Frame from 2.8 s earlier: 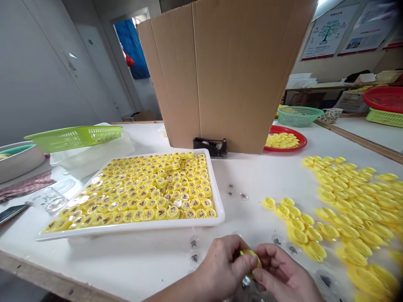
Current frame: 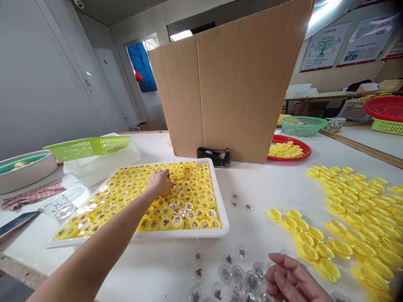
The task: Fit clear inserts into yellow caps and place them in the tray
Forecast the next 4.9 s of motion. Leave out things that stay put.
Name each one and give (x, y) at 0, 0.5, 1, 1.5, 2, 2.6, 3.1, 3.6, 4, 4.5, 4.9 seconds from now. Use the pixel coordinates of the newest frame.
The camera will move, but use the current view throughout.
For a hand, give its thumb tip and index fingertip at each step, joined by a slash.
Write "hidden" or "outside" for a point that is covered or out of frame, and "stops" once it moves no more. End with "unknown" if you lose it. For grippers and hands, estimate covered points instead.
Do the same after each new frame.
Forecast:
yellow plastic cap: (275, 215) (275, 215) (275, 215) (275, 215) (259, 238) (249, 266) (249, 261) (250, 261) (248, 261) (248, 260) (250, 265)
clear printed insert: hidden hidden hidden hidden hidden hidden hidden hidden hidden (277, 255) (258, 258)
left hand: (174, 183)/(169, 179) (169, 175)/(172, 175) (174, 178)/(176, 175) (259, 288)/(271, 288) (243, 248)/(249, 246) (249, 253)/(249, 256) (243, 251)/(250, 248) (246, 254)/(249, 249) (246, 252)/(247, 252) (245, 251)/(246, 250) (252, 254)/(254, 258)

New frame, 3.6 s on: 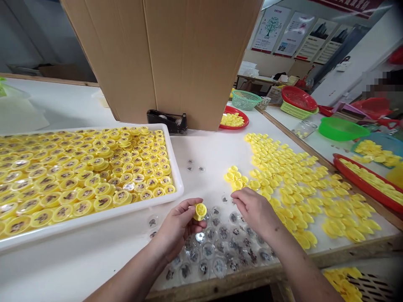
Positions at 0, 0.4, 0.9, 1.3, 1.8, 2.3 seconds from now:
clear printed insert: hidden hidden (220, 200) (207, 207) (206, 213) (208, 215)
left hand: (198, 207)/(200, 202) (198, 205)/(198, 204) (197, 204)/(198, 203) (203, 205)/(204, 207) (203, 207)/(206, 208) (202, 208)/(207, 214)
right hand: (235, 199)/(230, 202) (230, 202)/(226, 206) (222, 197)/(217, 196) (209, 208)/(202, 206) (208, 219)/(204, 213) (212, 219)/(200, 213)

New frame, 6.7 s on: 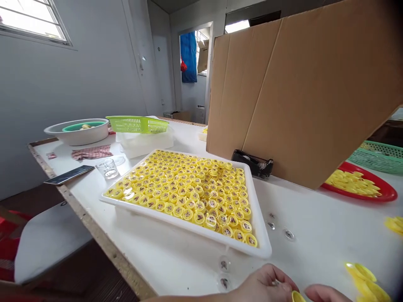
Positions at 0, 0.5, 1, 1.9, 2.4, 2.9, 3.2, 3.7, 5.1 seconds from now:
yellow plastic cap: (298, 298) outside outside outside outside outside outside outside (266, 223)
clear printed insert: hidden hidden hidden outside outside outside outside outside (266, 223)
left hand: (303, 293)/(295, 291) (291, 291)/(300, 294) (293, 296)/(298, 288) (299, 295)/outside (298, 293)/(305, 300) outside outside outside (264, 225)/(266, 223)

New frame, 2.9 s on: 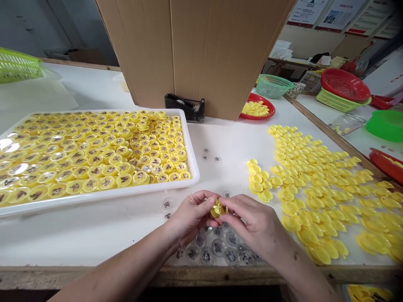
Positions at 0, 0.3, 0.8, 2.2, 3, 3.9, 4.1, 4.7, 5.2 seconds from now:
yellow plastic cap: (217, 209) (217, 211) (218, 207) (192, 156) (154, 116) hidden hidden hidden hidden
clear printed insert: (223, 209) (221, 210) (221, 208) (192, 156) hidden hidden hidden hidden hidden
left hand: (218, 198)/(220, 201) (221, 201)/(219, 206) (221, 202)/(225, 203) (189, 159)/(192, 157) (157, 120)/(155, 117) (249, 183)/(255, 178) (254, 192)/(256, 184) (234, 191)/(237, 186) (239, 195)/(241, 187)
right hand: (226, 212)/(215, 204) (225, 212)/(216, 208) (223, 212)/(219, 210) (230, 185)/(223, 179) (236, 181)/(232, 177) (246, 209)/(237, 203) (262, 222)/(256, 216) (258, 216)/(256, 212) (262, 206)/(255, 201)

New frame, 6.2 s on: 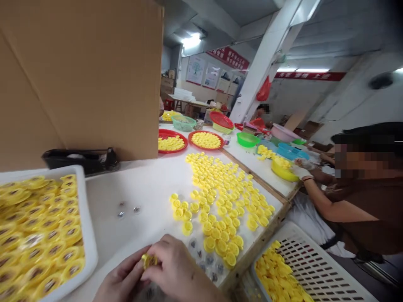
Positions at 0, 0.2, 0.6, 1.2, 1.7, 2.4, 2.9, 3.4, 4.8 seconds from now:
yellow plastic cap: (149, 261) (147, 258) (143, 255) (145, 252) (144, 253) (133, 256) (58, 170) (51, 176) hidden
clear printed insert: (154, 261) (154, 256) (149, 255) (149, 255) (145, 258) hidden hidden hidden hidden
left hand: (147, 257)/(152, 250) (146, 256)/(150, 247) (142, 258)/(148, 245) (147, 261)/(151, 239) (145, 260)/(147, 251) (141, 265)/(145, 242) (66, 173)/(61, 169) (61, 177)/(55, 172) (133, 247)/(141, 237)
right hand: (146, 275)/(145, 261) (151, 267)/(145, 257) (149, 262)/(143, 250) (155, 254)/(143, 248) (150, 259)/(150, 249) (138, 245)/(141, 250) (152, 228)/(154, 224) (150, 228)/(151, 224) (177, 243)/(173, 249)

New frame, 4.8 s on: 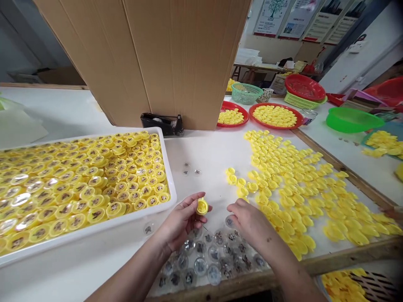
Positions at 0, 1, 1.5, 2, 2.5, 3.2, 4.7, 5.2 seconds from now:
yellow plastic cap: (201, 206) (202, 208) (210, 214) (210, 215) (212, 219) (209, 215) stops
clear printed insert: (230, 221) (221, 217) (214, 214) (214, 212) (216, 219) (214, 215) (213, 219) (213, 221)
left hand: (200, 201)/(204, 196) (206, 208)/(203, 204) (210, 215)/(208, 208) (210, 216)/(208, 209) (212, 219)/(211, 212) (209, 216)/(208, 209) (212, 218)/(213, 208) (215, 225)/(212, 213)
right hand: (234, 214)/(229, 217) (211, 216)/(202, 203) (214, 219)/(215, 214) (214, 216)/(215, 206) (220, 224)/(214, 217) (213, 221)/(208, 205) (216, 221)/(211, 217) (216, 225)/(216, 218)

